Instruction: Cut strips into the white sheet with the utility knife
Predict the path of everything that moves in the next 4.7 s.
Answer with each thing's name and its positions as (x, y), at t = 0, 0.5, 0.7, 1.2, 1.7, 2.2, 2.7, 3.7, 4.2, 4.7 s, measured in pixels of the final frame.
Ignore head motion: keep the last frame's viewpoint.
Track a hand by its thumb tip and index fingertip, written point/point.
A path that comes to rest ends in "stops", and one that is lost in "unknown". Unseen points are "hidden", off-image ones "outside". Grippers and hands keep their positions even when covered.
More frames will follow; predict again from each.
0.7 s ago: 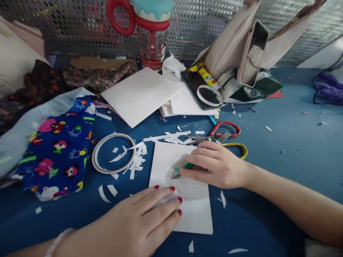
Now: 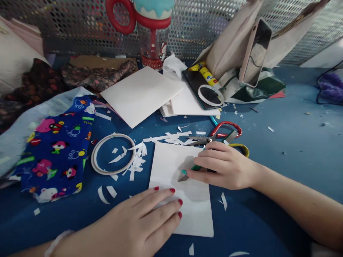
green utility knife: (201, 166) (201, 165) (201, 165) (201, 165) (201, 166) (207, 164) (209, 164) (208, 165) (207, 165) (204, 167)

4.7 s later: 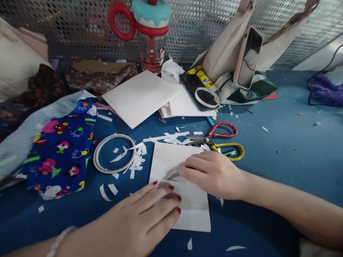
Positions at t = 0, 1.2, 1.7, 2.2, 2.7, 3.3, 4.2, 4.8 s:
white paper sheet: (180, 185) (180, 193) (178, 195) (175, 188) (175, 184) (177, 183) (179, 185) (182, 185)
green utility knife: (201, 165) (204, 169) (200, 167) (201, 170) (209, 191) (211, 191) (214, 192) (215, 194)
left hand: (168, 225)/(180, 214) (158, 222)/(172, 213) (163, 235)/(171, 216) (163, 238)/(171, 221) (163, 215)/(162, 202) (159, 205)/(160, 201) (133, 180)/(159, 173) (158, 230)/(168, 217)
right hand: (186, 170)/(181, 173) (191, 176)/(185, 178) (189, 175)/(183, 175) (193, 179)/(185, 179) (192, 233)/(181, 203) (193, 232)/(181, 203) (199, 240)/(185, 206) (200, 245)/(186, 206)

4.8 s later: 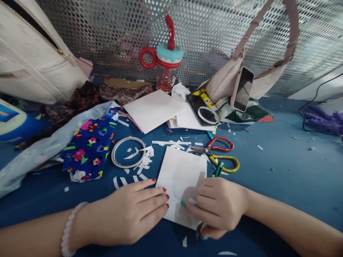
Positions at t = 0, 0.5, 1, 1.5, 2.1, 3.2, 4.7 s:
white paper sheet: (182, 185) (183, 194) stops
green utility knife: (210, 196) (198, 177) (198, 178) (197, 178) (197, 178) (196, 178) (197, 175)
left hand: (160, 216)/(168, 211) (164, 228)/(169, 223) (164, 225)/(170, 222) stops
right hand: (194, 238)/(184, 205) (186, 183)/(180, 181) (189, 181)/(180, 180) (190, 181)/(180, 180) (189, 183)/(180, 182) (189, 182)/(180, 180) (191, 179)/(181, 176)

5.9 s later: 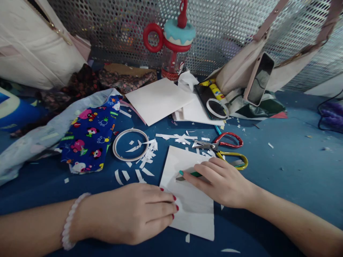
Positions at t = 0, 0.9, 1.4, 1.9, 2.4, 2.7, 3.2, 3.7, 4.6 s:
white paper sheet: (188, 191) (188, 191) (189, 192) (189, 192) (187, 188) (178, 182) (179, 185) stops
green utility knife: (202, 173) (198, 173) (196, 171) (198, 166) (208, 165) (203, 172) (215, 206) (217, 205) (212, 200)
left hand: (168, 221)/(175, 218) (169, 223)/(176, 220) (173, 220)/(176, 218) (172, 220)/(177, 216) (158, 180)/(171, 172) (151, 164)/(165, 162) (150, 164)/(152, 168) (150, 166)/(155, 171) (155, 168)/(156, 175)
right hand: (194, 178)/(184, 174) (189, 177)/(180, 173) (189, 176)/(177, 173) (192, 168)/(179, 164) (200, 167)/(190, 164) (198, 175)/(185, 172) (192, 219)/(181, 208) (196, 237)/(183, 215) (190, 233)/(177, 217)

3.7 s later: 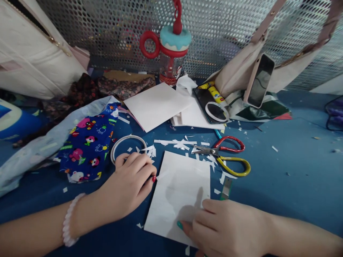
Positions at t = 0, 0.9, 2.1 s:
green utility knife: (217, 216) (212, 211) (211, 219)
right hand: (195, 253)/(182, 226) (189, 246)/(176, 228) (186, 251)/(175, 229)

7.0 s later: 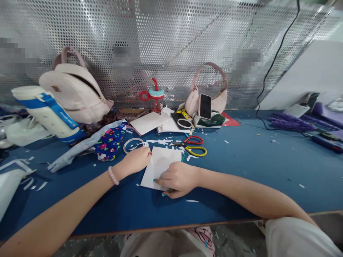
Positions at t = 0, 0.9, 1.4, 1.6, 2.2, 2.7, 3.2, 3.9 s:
white paper sheet: (162, 168) (162, 167) (162, 168) (163, 168) (162, 168) (163, 169) (163, 155) (165, 158)
green utility knife: (174, 180) (173, 180) (174, 181) (174, 180) (175, 180) (190, 167) (187, 160) (176, 172)
right hand: (164, 193)/(155, 183) (163, 193)/(154, 182) (163, 194)/(155, 183) (163, 193)/(155, 183) (164, 194)/(156, 184) (177, 171)/(185, 171) (177, 163)/(182, 158) (175, 172)/(169, 174)

